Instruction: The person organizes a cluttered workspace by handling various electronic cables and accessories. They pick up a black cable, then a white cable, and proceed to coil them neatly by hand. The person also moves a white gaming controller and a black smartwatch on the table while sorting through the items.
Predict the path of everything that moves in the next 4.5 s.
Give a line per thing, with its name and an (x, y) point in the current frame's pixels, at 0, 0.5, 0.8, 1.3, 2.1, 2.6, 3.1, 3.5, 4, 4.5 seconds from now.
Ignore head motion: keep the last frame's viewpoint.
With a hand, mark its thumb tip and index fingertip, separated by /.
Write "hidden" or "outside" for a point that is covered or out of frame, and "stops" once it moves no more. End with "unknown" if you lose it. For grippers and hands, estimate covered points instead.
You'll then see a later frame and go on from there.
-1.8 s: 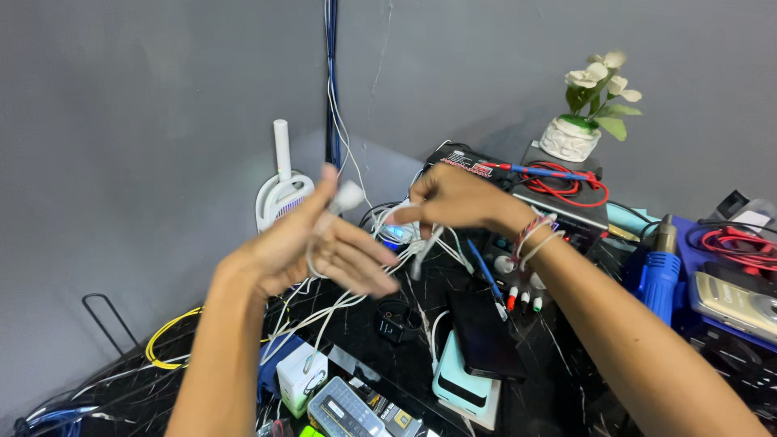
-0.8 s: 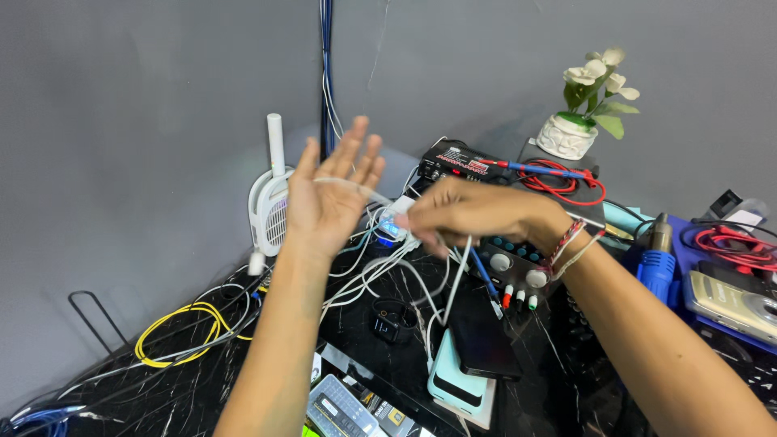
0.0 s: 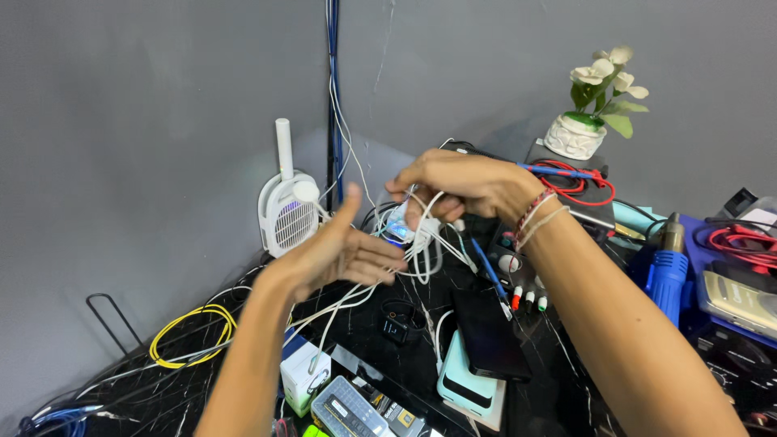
white watch charging cable: (407, 209) (368, 220) (356, 251) (384, 252) (295, 171) (207, 176) (349, 181) (329, 153) (389, 219) (418, 216)
left hand: (342, 175)/(401, 254) (348, 158)/(381, 191) (317, 137)/(371, 175) (389, 187)/(412, 293) (163, 113)/(204, 105) (127, 66)/(164, 100) (332, 178)/(332, 272) (313, 93)/(363, 103) (387, 154)/(423, 209) (454, 252)/(429, 265)
right hand: (389, 192)/(393, 208) (383, 239)/(390, 272) (396, 262)/(425, 297) (413, 222)/(438, 232) (425, 205)/(410, 207) (469, 244)/(458, 259) (457, 80)/(480, 90) (442, 288)/(429, 296) (408, 210)/(404, 230) (411, 188)/(391, 172)

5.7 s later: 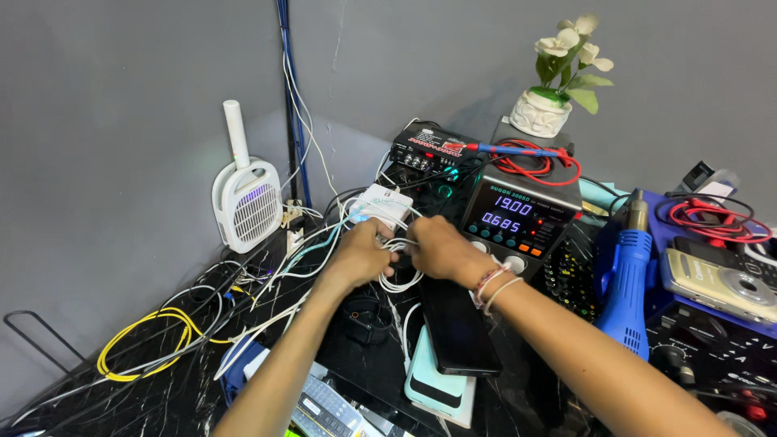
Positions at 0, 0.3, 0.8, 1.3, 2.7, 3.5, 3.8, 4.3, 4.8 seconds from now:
white watch charging cable: (399, 265) (402, 264) (396, 263) (398, 257) (425, 129) (336, 133) (297, 92) (350, 109) (333, 211)
black smartphone: (459, 328) (462, 328) (459, 321) (456, 311) (451, 301) stops
left hand: (390, 256)/(390, 239) (385, 264)/(388, 253) (388, 278)/(379, 266) (383, 271)/(389, 257) (401, 218)/(400, 203) (292, 150)/(315, 197) (312, 111)/(337, 151) (350, 189)/(355, 212) (320, 201)/(317, 212)
right hand: (412, 252)/(410, 250) (414, 250)/(410, 252) (409, 244)/(411, 245) (424, 245)/(421, 244) (444, 103)/(429, 123) (480, 112)/(464, 118) (398, 179)/(394, 173) (374, 132)/(373, 63) (371, 77)/(465, 163)

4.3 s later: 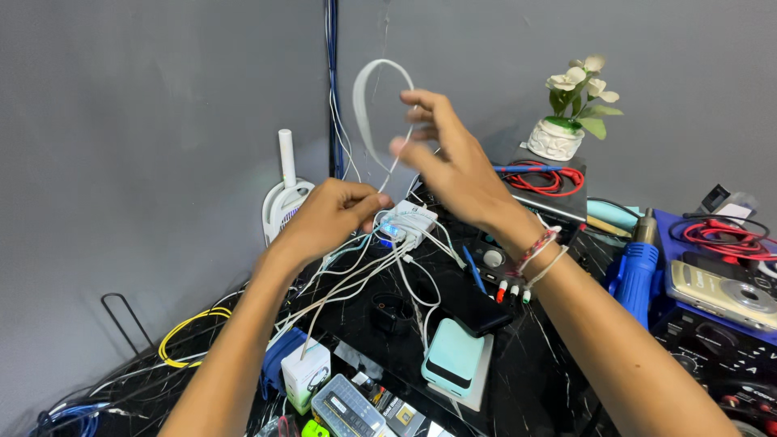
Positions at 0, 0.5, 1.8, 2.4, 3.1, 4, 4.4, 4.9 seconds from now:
white watch charging cable: (382, 134) (366, 215) (372, 215) (376, 216) (357, 241) (363, 219) (363, 167) (285, 89)
left hand: (381, 198)/(384, 218) (356, 209)/(353, 219) (287, 130)/(329, 135) (317, 151)/(377, 244) (327, 155)/(370, 195) (266, 143)/(295, 156) (276, 171)/(294, 202) (368, 185)/(390, 240)
right hand: (400, 150)/(401, 99) (399, 110)/(473, 176) (346, 218)/(363, 249) (395, 152)/(384, 181) (325, 202)/(351, 207) (395, 253)/(401, 263) (432, 162)/(436, 173) (355, 65)/(352, 64)

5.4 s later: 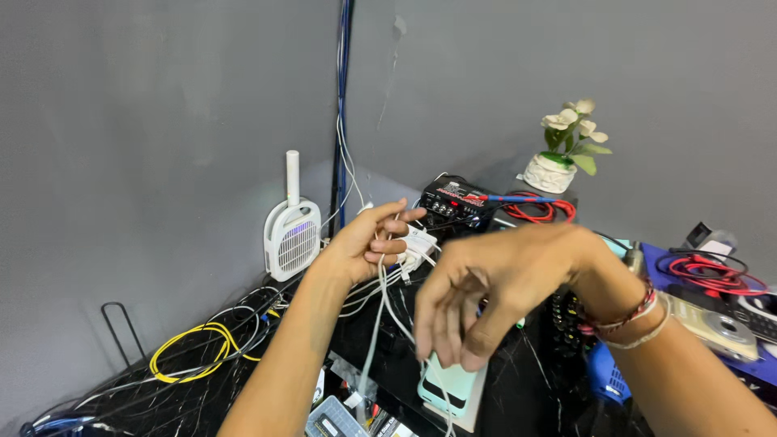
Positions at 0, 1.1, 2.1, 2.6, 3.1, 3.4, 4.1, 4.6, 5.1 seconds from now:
white watch charging cable: (384, 273) outside outside outside outside outside outside outside outside
left hand: (405, 201)/(421, 212) outside outside outside outside outside outside outside outside
right hand: (459, 357)/(431, 351) outside outside outside outside outside outside outside outside

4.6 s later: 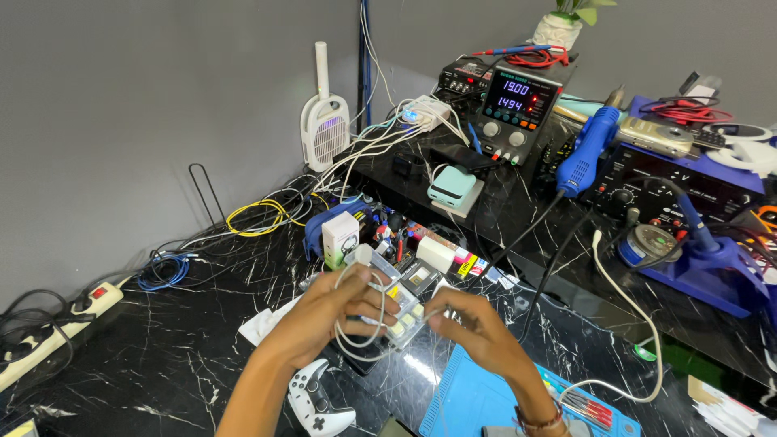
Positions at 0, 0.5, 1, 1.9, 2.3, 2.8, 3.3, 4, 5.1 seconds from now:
white watch charging cable: (368, 318) (379, 310) (390, 297) (397, 319) (393, 310) (401, 309) (380, 294) (399, 321) (409, 325)
left hand: (370, 267)/(386, 286) (383, 274)/(395, 294) (395, 285)/(390, 301) (415, 329)/(418, 301) (392, 282)/(417, 271) (385, 269)/(415, 270) (357, 247)/(397, 245) (387, 285)/(417, 283) (385, 305)/(400, 322)
right hand: (428, 318)/(422, 325) (410, 300)/(394, 290) (409, 309)/(404, 298) (401, 289)/(391, 285) (408, 284)/(404, 265) (426, 285)/(420, 269) (396, 352)/(388, 351) (422, 312)/(409, 317) (421, 286)/(411, 275)

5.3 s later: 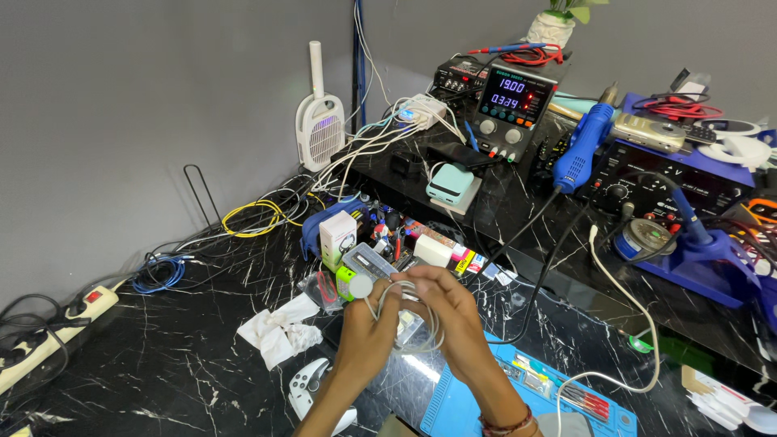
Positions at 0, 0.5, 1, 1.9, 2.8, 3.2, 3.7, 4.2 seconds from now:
white watch charging cable: (410, 316) (400, 313) (401, 320) (422, 325) (477, 342) (492, 349) (513, 357) (575, 387)
left hand: (395, 293)/(405, 307) (380, 265)/(402, 296) (397, 272)/(392, 314) (416, 285)/(442, 282) (475, 301)/(499, 300) (492, 309)/(513, 308) (514, 317)/(536, 319) (573, 340)/(596, 347)
right hand: (421, 282)/(406, 276) (424, 297)/(407, 292) (418, 300)/(405, 312) (444, 305)/(429, 300) (511, 326)/(488, 313) (528, 335)/(503, 319) (553, 348)/(524, 329) (626, 385)/(588, 360)

